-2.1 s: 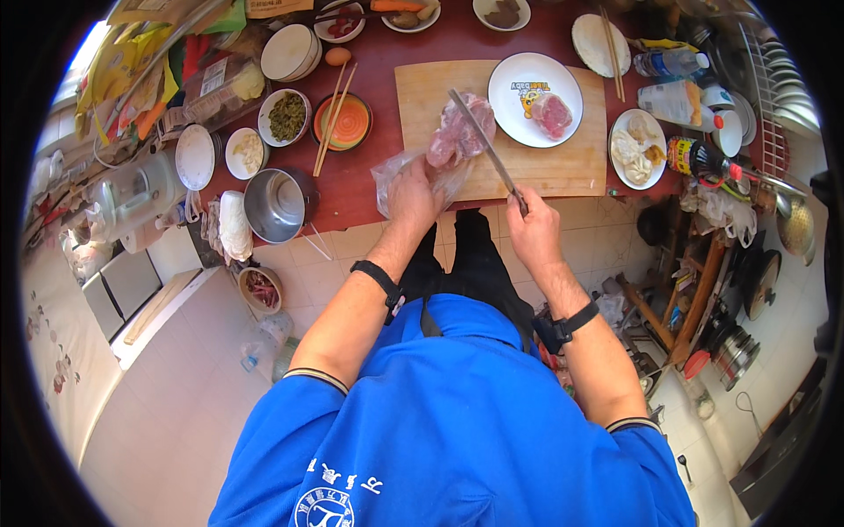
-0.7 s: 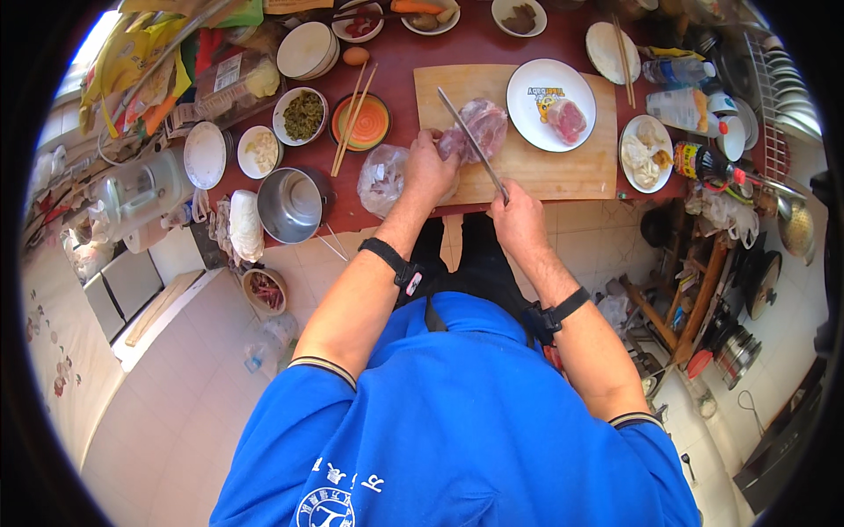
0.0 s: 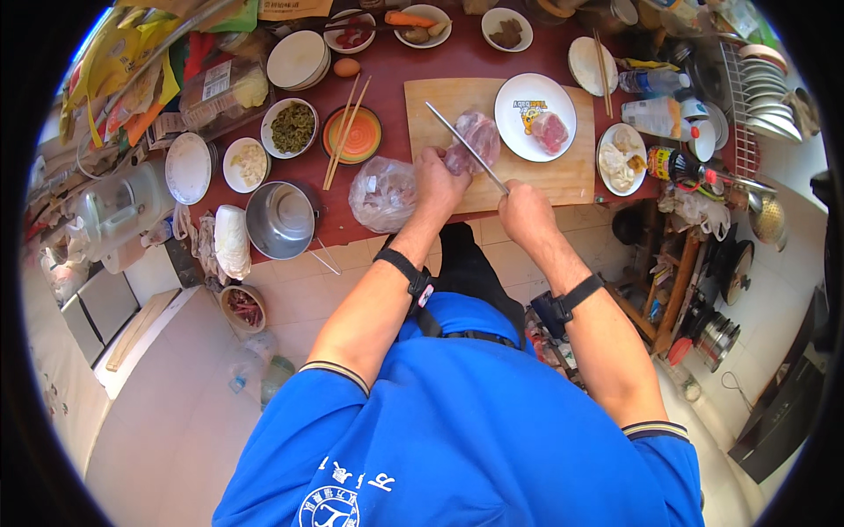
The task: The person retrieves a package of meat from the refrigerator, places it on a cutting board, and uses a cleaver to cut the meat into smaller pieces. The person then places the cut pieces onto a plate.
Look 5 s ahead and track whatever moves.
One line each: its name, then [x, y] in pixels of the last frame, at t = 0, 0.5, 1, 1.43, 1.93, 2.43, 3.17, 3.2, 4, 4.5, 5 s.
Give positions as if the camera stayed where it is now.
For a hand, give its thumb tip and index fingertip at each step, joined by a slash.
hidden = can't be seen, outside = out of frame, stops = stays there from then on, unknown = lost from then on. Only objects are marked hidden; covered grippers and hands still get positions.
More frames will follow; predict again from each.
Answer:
steel cleaver with wooden handle: [468, 149] [464, 147] [460, 141] [456, 143] [454, 143] [448, 145] [456, 156] [456, 155] [453, 155] [456, 152] [442, 138]
left hand: [463, 168]/[440, 153] [455, 171]/[434, 151] [453, 169]/[433, 153] [450, 170]/[431, 153] [446, 169]/[427, 153] [443, 171]/[426, 154] [461, 98]/[459, 90] [459, 98]/[458, 91] [457, 105]/[459, 96] [461, 102]/[460, 85] [445, 180]/[437, 147]
right hand: [507, 201]/[507, 196] [506, 194]/[507, 197] [500, 189]/[498, 190] [495, 190]/[494, 191] [492, 190]/[492, 193] [484, 188]/[486, 193] [481, 192]/[478, 193] [482, 192]/[478, 194] [482, 190]/[477, 187] [479, 189]/[476, 184] [477, 184]/[476, 184]

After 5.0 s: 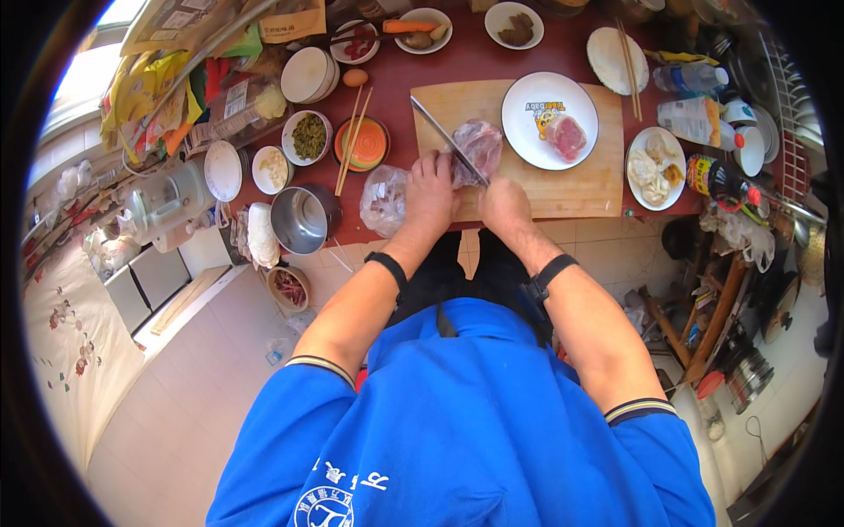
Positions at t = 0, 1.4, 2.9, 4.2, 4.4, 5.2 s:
steel cleaver with wooden handle: [452, 144] [478, 174] [482, 151] [458, 124] [442, 116] [457, 128]
large chunk of raw pork: [475, 150] [472, 149] [470, 137] stops
left hand: [455, 186]/[445, 154] [460, 180]/[437, 151] [453, 163]/[437, 150] stops
right hand: [487, 191]/[489, 191] [507, 222]/[514, 222] [519, 198]/[528, 200] [506, 165]/[509, 164] [488, 158]/[492, 157] [491, 173]/[494, 177]

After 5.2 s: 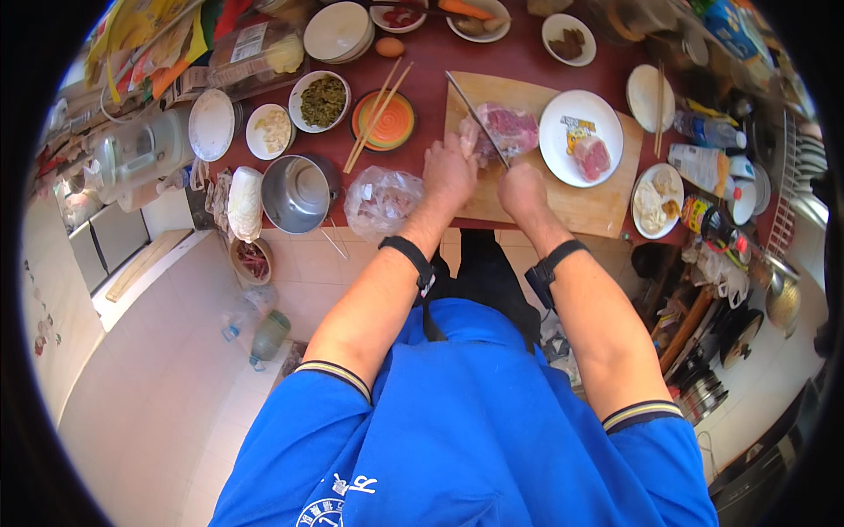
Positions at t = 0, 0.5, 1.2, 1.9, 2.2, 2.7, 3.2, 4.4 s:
steel cleaver with wooden handle: [481, 124] [487, 131] [491, 146] [519, 177] [538, 210] [546, 223] [552, 231] [573, 218]
left hand: [473, 157]/[455, 143] [470, 154]/[455, 139] [473, 172]/[458, 153] [458, 185]/[448, 159] [464, 182]/[456, 161] [473, 182]/[455, 165] [491, 121]/[465, 99] [456, 172]/[443, 153]
right hand: [509, 177]/[509, 180] [513, 188]/[514, 187] [512, 195]/[515, 198] [533, 225]/[538, 230] [550, 254]/[553, 257] [553, 267]/[558, 271] [556, 276]/[558, 275] [596, 255]/[601, 232]

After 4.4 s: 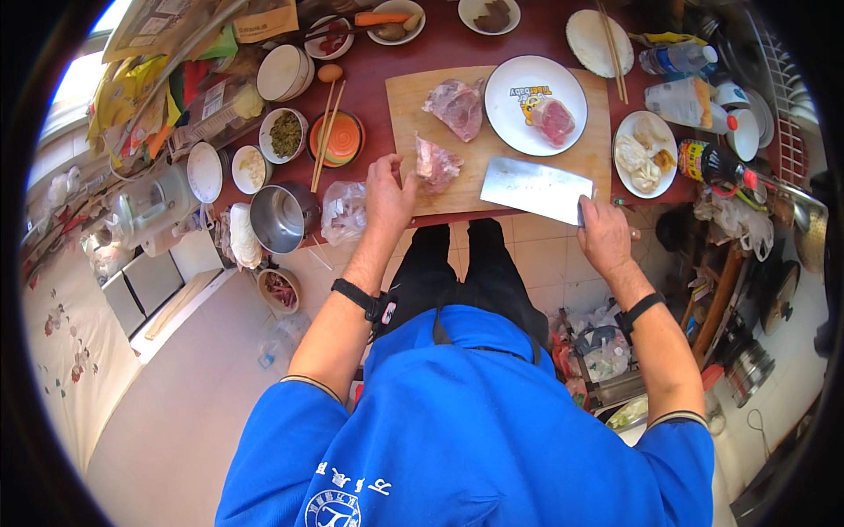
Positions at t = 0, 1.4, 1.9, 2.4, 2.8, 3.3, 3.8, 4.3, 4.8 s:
steel cleaver with wooden handle: [546, 191] [537, 173] stops
clear plastic bag: [346, 212] [362, 213] [376, 194] [373, 211] [376, 197] [354, 192] stops
fatty pink and white pork piece: [437, 165] [437, 165] [437, 165] [437, 165] [437, 165] [437, 165] [434, 178] [447, 187] [445, 174]
small round pork slice: [553, 121] [561, 116] [416, 195] [375, 199] [374, 197] [370, 183] stops
left hand: [411, 170]/[396, 155] [349, 236]/[331, 238] [364, 222]/[346, 217] [361, 229]/[342, 221] [348, 206]/[351, 200] [426, 179]/[399, 154] [422, 170]/[444, 164] [420, 172]/[460, 169] [446, 178]/[433, 158]
right hand: [585, 227]/[583, 200] [539, 125]/[567, 106] [403, 220]/[426, 169] [387, 207]/[378, 177] [396, 210]/[384, 189] [501, 206]/[505, 180] [540, 211]/[548, 190] [530, 203]/[534, 181] [541, 195]/[548, 173]

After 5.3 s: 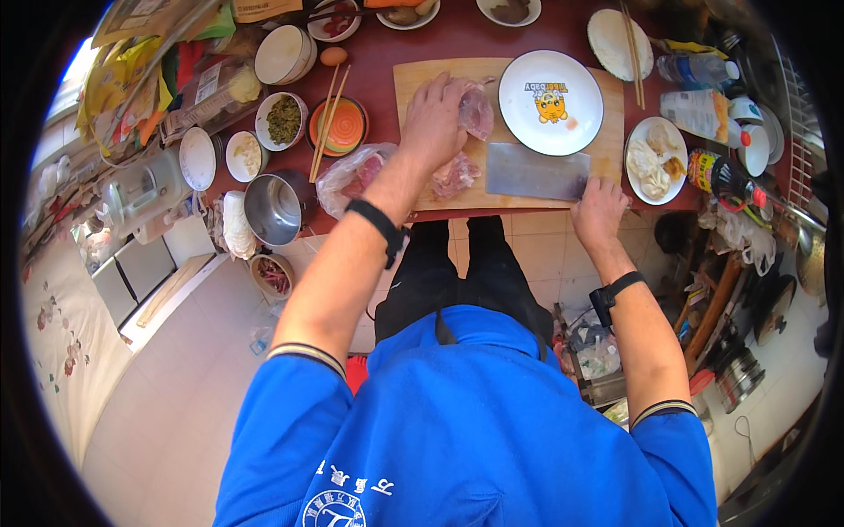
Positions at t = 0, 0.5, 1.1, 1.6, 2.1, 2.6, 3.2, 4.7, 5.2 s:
steel cleaver with wooden handle: [546, 174] [548, 178] [577, 208] [472, 113] [466, 116] [472, 110] [467, 102] stops
large chunk of raw pork: [471, 109] [458, 113] stops
left hand: [457, 124]/[463, 85] [442, 126]/[446, 92] [451, 120]/[426, 110] [462, 122]/[436, 121] [461, 125]/[436, 122] [462, 126]/[437, 119] [464, 126]/[439, 119] [457, 124]/[432, 117] [457, 125]/[433, 114]
right hand: [587, 202]/[591, 187] [594, 205]/[595, 190] [591, 257]/[603, 259] [507, 160]/[509, 154] [502, 165]/[506, 159] [509, 160]/[516, 158] [507, 154]/[516, 155] [490, 157]/[498, 158] [488, 160]/[492, 160]

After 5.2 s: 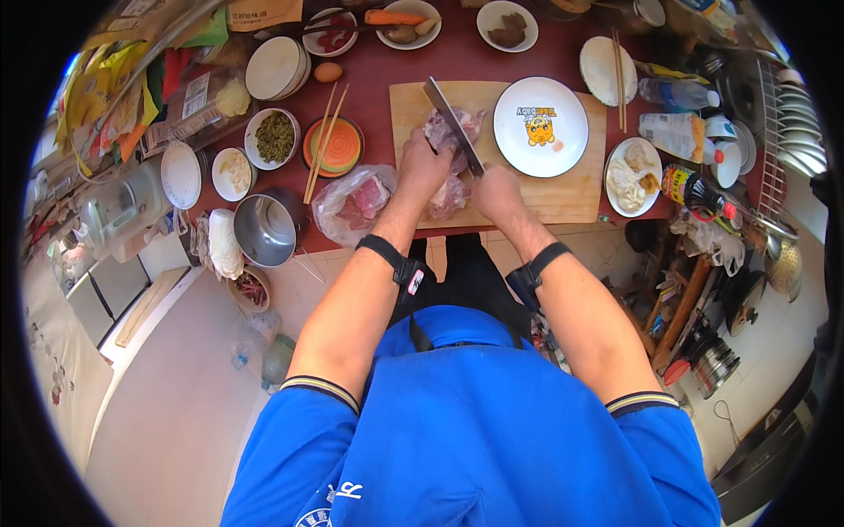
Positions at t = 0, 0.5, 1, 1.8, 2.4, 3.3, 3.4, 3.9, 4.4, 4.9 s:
steel cleaver with wooden handle: [456, 129] [478, 147] [543, 222] [501, 225] [513, 214] [567, 187] [563, 180] [556, 186] stops
large chunk of raw pork: [446, 136] [412, 112] [382, 183] [432, 223] [458, 224] [404, 219] [398, 218] [353, 221] [374, 195] [381, 189]
left hand: [449, 146]/[424, 133] [416, 109]/[390, 102] [369, 174]/[363, 163] [421, 207]/[438, 210] [451, 214]/[450, 188] [397, 206]/[414, 197] [389, 206]/[404, 198] [361, 218]/[345, 213] [367, 202]/[352, 195] [353, 232]/[348, 233]
right hand: [477, 179]/[480, 179] [499, 195]/[503, 194] [560, 255]/[563, 247] [514, 262]/[515, 262] [525, 254]/[527, 252] [549, 209]/[545, 208] [548, 203]/[545, 205] [551, 213]/[560, 199] [381, 223]/[389, 196] [376, 213]/[393, 196]

